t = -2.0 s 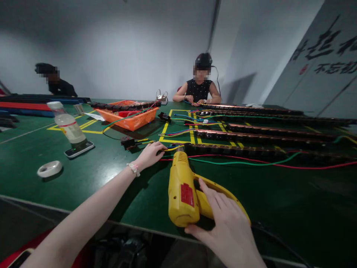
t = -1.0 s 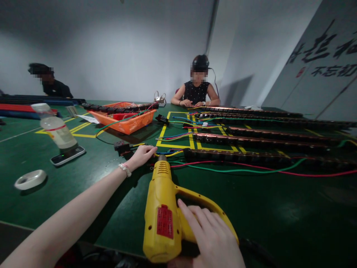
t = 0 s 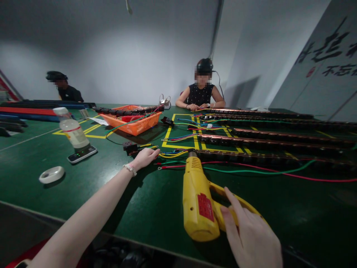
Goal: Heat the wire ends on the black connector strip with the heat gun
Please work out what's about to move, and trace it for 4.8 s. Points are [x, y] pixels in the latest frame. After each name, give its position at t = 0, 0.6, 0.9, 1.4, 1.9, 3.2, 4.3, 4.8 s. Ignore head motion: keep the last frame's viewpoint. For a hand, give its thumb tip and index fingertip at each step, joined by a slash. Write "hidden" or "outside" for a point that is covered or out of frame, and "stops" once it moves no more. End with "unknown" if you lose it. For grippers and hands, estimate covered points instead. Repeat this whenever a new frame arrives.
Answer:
yellow heat gun: [201, 201] [161, 211] [154, 209] [156, 209] [190, 207] [148, 207] [183, 208] [198, 199]
right hand: [225, 206]/[227, 189] [185, 212]/[179, 217] [165, 224]/[173, 212] [151, 259]/[176, 215] [196, 251]/[211, 213] [138, 262]/[169, 208] [190, 258]/[204, 213] [198, 236]/[218, 207]

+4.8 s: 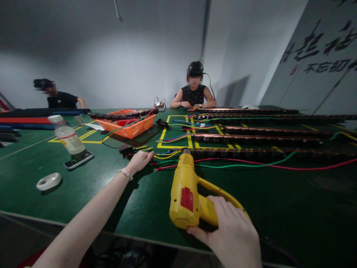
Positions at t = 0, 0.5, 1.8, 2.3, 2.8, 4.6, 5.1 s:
yellow heat gun: [189, 194] [168, 204] [158, 208] [181, 203] [190, 193] [187, 188] [190, 194]
right hand: [189, 225]/[208, 200] [163, 245]/[189, 207] outside/[157, 189] [166, 253]/[181, 185] [174, 226]/[193, 178] [160, 252]/[176, 226] [187, 231]/[201, 191]

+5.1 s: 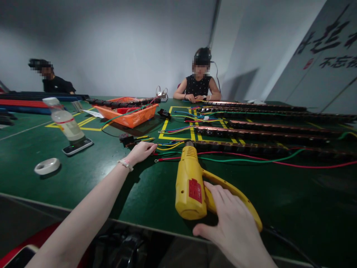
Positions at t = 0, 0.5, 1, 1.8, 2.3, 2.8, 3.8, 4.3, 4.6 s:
yellow heat gun: [194, 185] [187, 185] [158, 189] [166, 194] [193, 185] [194, 188] [159, 195] [178, 193] [192, 188]
right hand: [189, 221]/[205, 183] [173, 218]/[195, 195] [139, 231]/[167, 199] [152, 233]/[176, 198] [180, 218]/[201, 195] [181, 223]/[202, 197] [142, 242]/[170, 202] [167, 235]/[187, 199] [181, 223]/[201, 195]

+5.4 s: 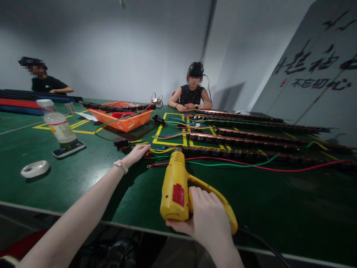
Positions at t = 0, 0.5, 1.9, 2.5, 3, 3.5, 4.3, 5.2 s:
yellow heat gun: [180, 189] [145, 196] [186, 188] [157, 195] [144, 196] [165, 196] [182, 192] [138, 193]
right hand: [166, 222]/[188, 198] [125, 246]/[155, 204] [174, 219]/[194, 195] [138, 243]/[167, 205] [125, 247]/[156, 206] [152, 238]/[175, 203] [168, 226]/[190, 200] [115, 243]/[151, 201]

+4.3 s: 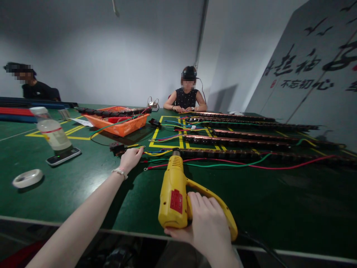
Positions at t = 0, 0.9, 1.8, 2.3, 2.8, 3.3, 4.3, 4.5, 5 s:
yellow heat gun: [178, 194] [135, 198] [178, 189] [177, 191] [144, 199] [137, 200] [177, 190] [175, 191] [153, 197]
right hand: [165, 230]/[187, 202] [112, 250]/[147, 206] [167, 220]/[187, 198] [163, 226]/[186, 199] [122, 247]/[155, 207] [115, 252]/[148, 208] [163, 227]/[186, 199] [159, 225]/[184, 200] [129, 241]/[162, 205]

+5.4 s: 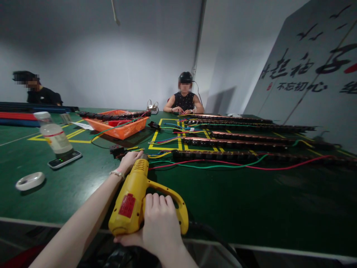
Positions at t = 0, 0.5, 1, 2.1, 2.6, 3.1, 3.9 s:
yellow heat gun: [135, 198] [147, 199] [173, 192] [141, 197] [137, 198] [165, 195] [175, 192]
right hand: [112, 251]/[146, 205] [131, 246]/[158, 205] [161, 226]/[182, 197] [117, 246]/[152, 205] [117, 244]/[150, 206] [152, 233]/[174, 202] [162, 225]/[186, 201]

